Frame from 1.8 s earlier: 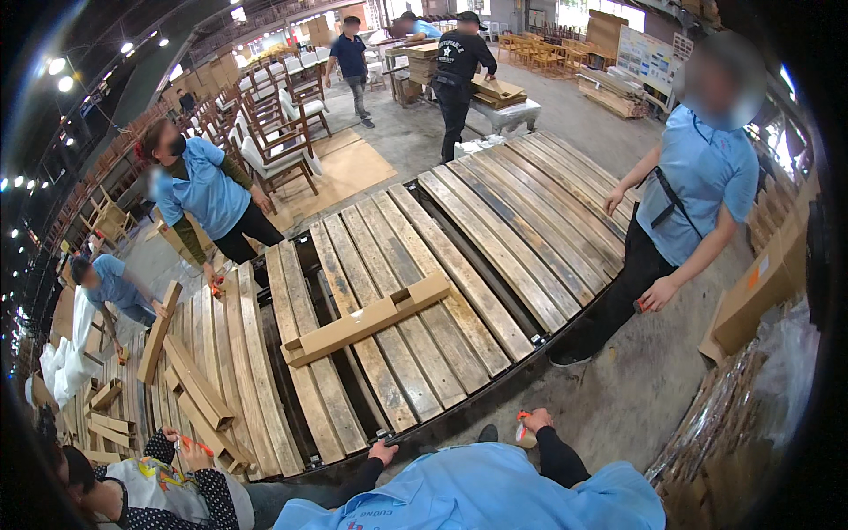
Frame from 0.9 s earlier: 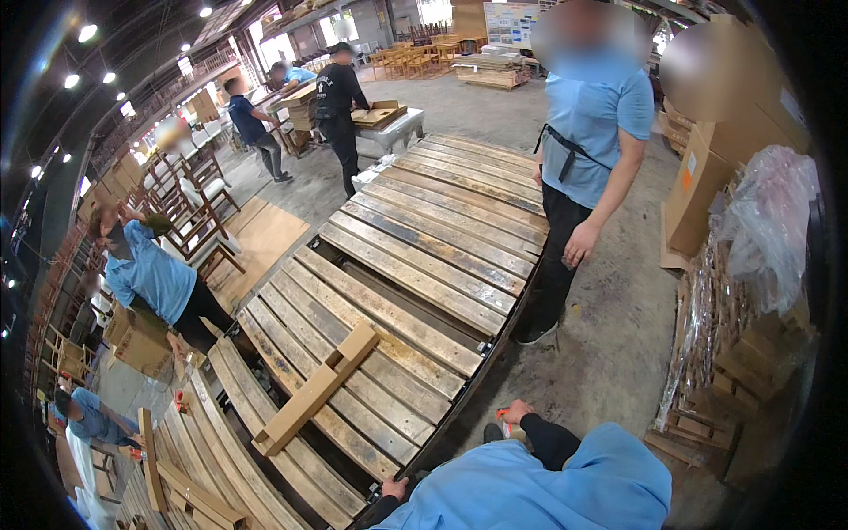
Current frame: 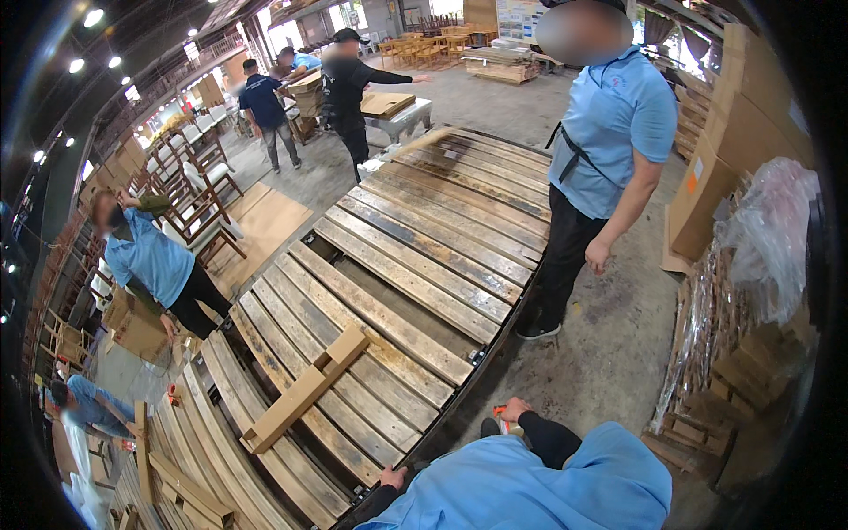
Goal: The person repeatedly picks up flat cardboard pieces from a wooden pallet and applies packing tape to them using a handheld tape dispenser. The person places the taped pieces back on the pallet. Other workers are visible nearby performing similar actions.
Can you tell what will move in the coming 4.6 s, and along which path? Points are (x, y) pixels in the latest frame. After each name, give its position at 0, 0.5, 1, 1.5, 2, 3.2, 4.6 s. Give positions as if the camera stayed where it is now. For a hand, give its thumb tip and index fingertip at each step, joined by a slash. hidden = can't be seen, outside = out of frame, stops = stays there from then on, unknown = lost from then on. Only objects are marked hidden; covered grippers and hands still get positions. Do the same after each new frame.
orange tape dispenser: (504, 419) (510, 412) (512, 400) (518, 388) (531, 369) (520, 322) (465, 301)
cardboard piece with square cutouts: hidden hidden (465, 183) (465, 183) (465, 183) (459, 164) (419, 300)
left hand: (407, 467)/(392, 466) (414, 464)/(396, 462) (419, 454)/(402, 454) (424, 445)/(403, 444) (431, 440)/(414, 440) (436, 218)/(437, 212) (423, 326)/(411, 324)
right hand: (502, 417)/(506, 412) (507, 409)/(512, 406) (511, 398)/(516, 395) (515, 387)/(520, 383) (534, 365)/(532, 364) (523, 320)/(513, 324) (466, 305)/(466, 298)

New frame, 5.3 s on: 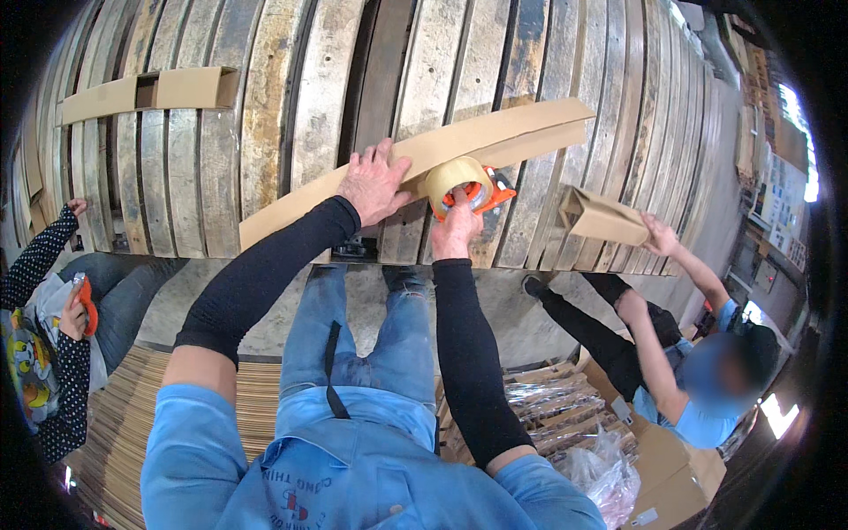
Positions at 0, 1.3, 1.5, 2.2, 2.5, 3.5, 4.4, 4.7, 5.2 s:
orange tape dispenser: (469, 188) (510, 147) (501, 155) (512, 168) (517, 174) (531, 211) (570, 306) (566, 316) (565, 305)
cardboard piece with square cutouts: (413, 162) (459, 170) (467, 169) (488, 190) (488, 190) (486, 163) (476, 166) (356, 130) (358, 130)
left hand: (407, 198)/(400, 161) (454, 186)/(453, 172) (451, 185)/(450, 171) (471, 192)/(461, 171) (474, 208)/(470, 186) (473, 177)/(465, 148) (446, 175)/(463, 149) (311, 144)/(308, 116) (460, 249)/(445, 233)
right hand: (455, 185)/(470, 182) (510, 158)/(516, 135) (497, 153)/(500, 142) (514, 185)/(517, 163) (519, 193)/(521, 172) (525, 226)/(533, 205) (570, 308)/(571, 289) (567, 320)/(573, 300) (570, 304)/(570, 296)

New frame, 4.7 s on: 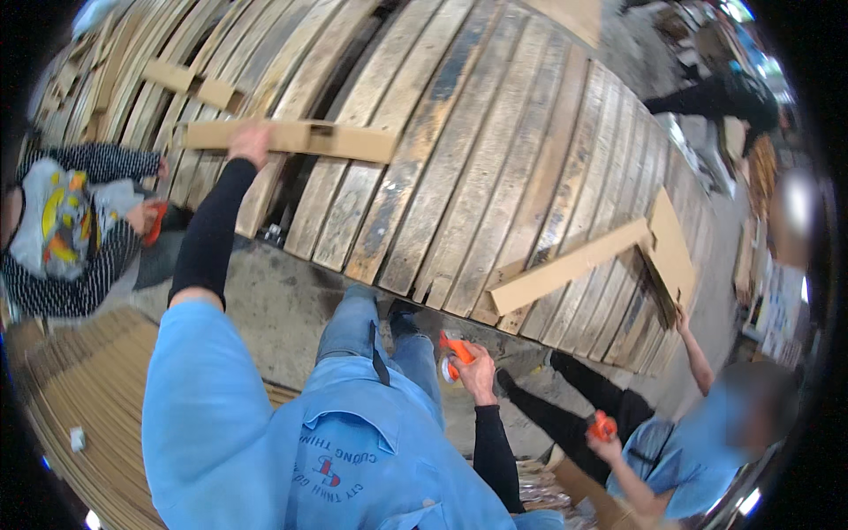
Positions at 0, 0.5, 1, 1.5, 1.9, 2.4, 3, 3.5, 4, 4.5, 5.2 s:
orange tape dispenser: (454, 356) (465, 354) (482, 358) (499, 359) (511, 353) (533, 379) (530, 392) (588, 375) (583, 308) (594, 304) (605, 320)
cardboard piece with square cutouts: (570, 266) (570, 266) (570, 266) (570, 266) (570, 266) (581, 231) (564, 144) stops
cardboard piece with square cutouts: (662, 276) (662, 276) (662, 276) (662, 276) (662, 276) (662, 276) (660, 280) (652, 276) (580, 281) (567, 274) (575, 287)
left hand: (270, 146)/(274, 129) (369, 273)/(363, 259) (368, 226)/(360, 209) (384, 275)/(377, 257) (417, 256)/(405, 227) (531, 257)/(534, 228) (624, 252)/(630, 252) (593, 242)/(590, 240) (472, 277)/(466, 282) (567, 263)/(563, 238) (556, 302)/(562, 276)
right hand: (453, 359)/(467, 343) (469, 352)/(474, 348) (484, 367)/(486, 363) (504, 362)/(506, 355) (519, 354)/(520, 346) (536, 387)/(537, 376) (533, 400)/(534, 390) (586, 386)/(588, 374) (586, 312)/(590, 301) (596, 310)/(599, 299) (606, 325)/(604, 308)

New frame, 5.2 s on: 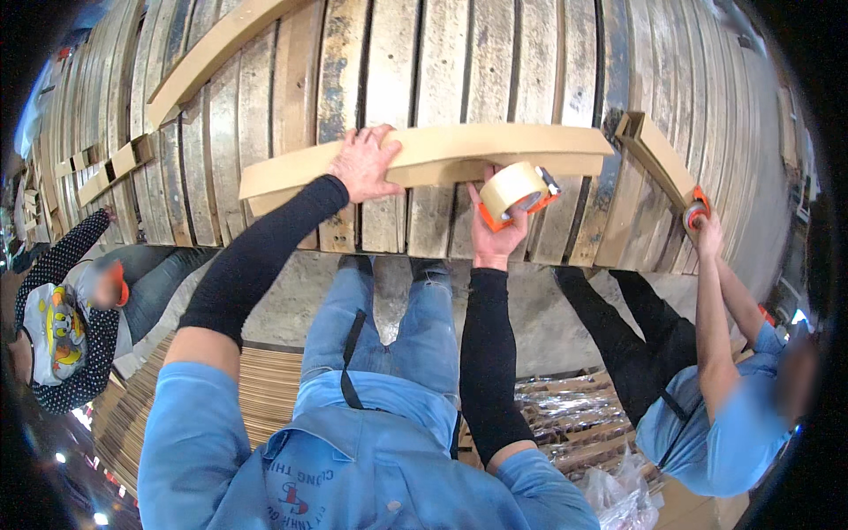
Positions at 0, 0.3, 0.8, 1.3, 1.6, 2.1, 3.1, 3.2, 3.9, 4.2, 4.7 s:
orange tape dispenser: (517, 195) (508, 194) (487, 164) (440, 119) (474, 165) (452, 147) (503, 209) (496, 195) (486, 179) (537, 264) (590, 352)
cardboard piece with square cutouts: (424, 154) (442, 170) (391, 129) (368, 134) (361, 139) (391, 162) (423, 183) (427, 177) (465, 180) (472, 197) hidden
left hand: (395, 189)/(392, 146) (400, 193)/(394, 172) (412, 161)/(404, 150) (415, 159)/(410, 148) (417, 159)/(410, 145) (426, 178)/(418, 151) (439, 171)/(431, 158) (433, 158)/(422, 140) (481, 168)/(464, 144) (484, 166)/(475, 139) (362, 91)/(345, 56)
right hand: (511, 204)/(518, 173) (504, 208)/(515, 183) (482, 191)/(506, 151) (433, 110)/(433, 98) (482, 184)/(475, 161) (462, 173)/(452, 148) (505, 238)/(502, 212) (500, 223)/(495, 199) (485, 202)/(487, 196) (538, 276)/(542, 246) (593, 349)/(600, 342)

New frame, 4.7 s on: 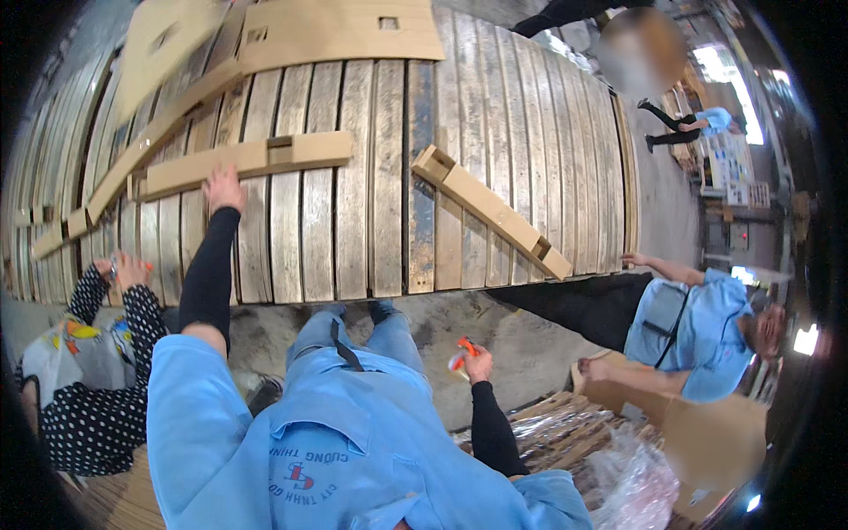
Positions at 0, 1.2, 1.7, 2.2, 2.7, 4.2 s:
orange tape dispenser: (464, 356) (464, 317) (474, 317) (481, 315) (490, 313) (514, 300)
cardboard piece with square cutouts: (244, 160) (409, 178) stops
left hand: (242, 187)/(230, 162) (370, 276)/(360, 262) (343, 263)/(327, 248) (394, 280)/(381, 263) (379, 268)/(360, 251) (755, 383)/(755, 383)
right hand: (464, 352)/(472, 346) (461, 320)/(462, 321) (473, 321)/(475, 322) (479, 324)/(480, 318) (488, 316)/(490, 316) (512, 302)/(514, 305)

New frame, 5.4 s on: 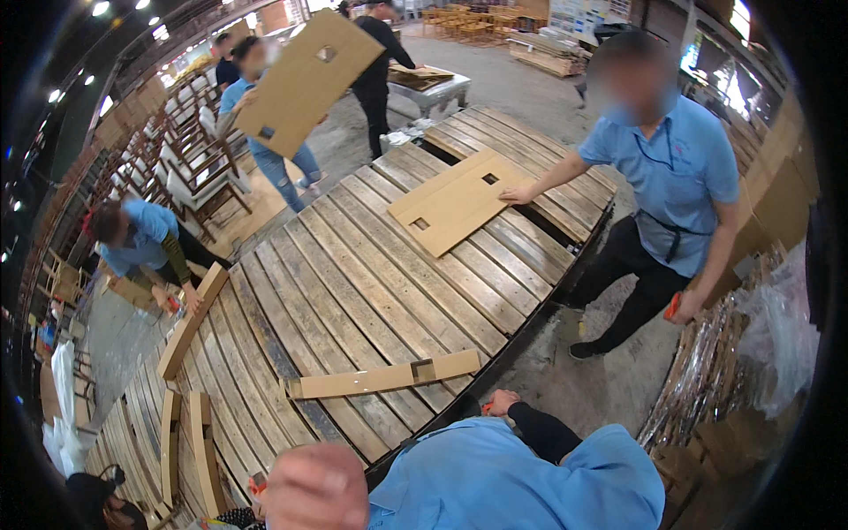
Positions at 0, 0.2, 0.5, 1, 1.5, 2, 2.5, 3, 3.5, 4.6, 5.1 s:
orange tape dispenser: (488, 407) (500, 408) (503, 400) (509, 392) (548, 365) (545, 307) (538, 269) (506, 292) (500, 290) (490, 237) (539, 292)
cardboard piece with square cutouts: hidden (475, 208) (475, 208) (475, 208) (475, 208) (486, 190) (485, 194) (485, 227) (485, 214) (483, 229) (473, 236)
left hand: outside (414, 379)/(413, 365) (409, 455)/(400, 454) (404, 451)/(413, 462) (444, 346)/(428, 341) (477, 280)/(472, 260) (447, 271)/(449, 266) (449, 343)/(451, 342) (461, 280)/(445, 281) (489, 296)/(482, 289) (482, 289)/(473, 282)
right hand: (490, 414)/(491, 407) (502, 415)/(504, 406) (502, 407)/(509, 402) (510, 394)/(517, 390) (557, 366)/(546, 366) (551, 306)/(537, 304) (537, 268)/(533, 260) (516, 298)/(505, 282) (506, 294)/(498, 278) (495, 242)/(493, 236) (542, 295)/(540, 294)

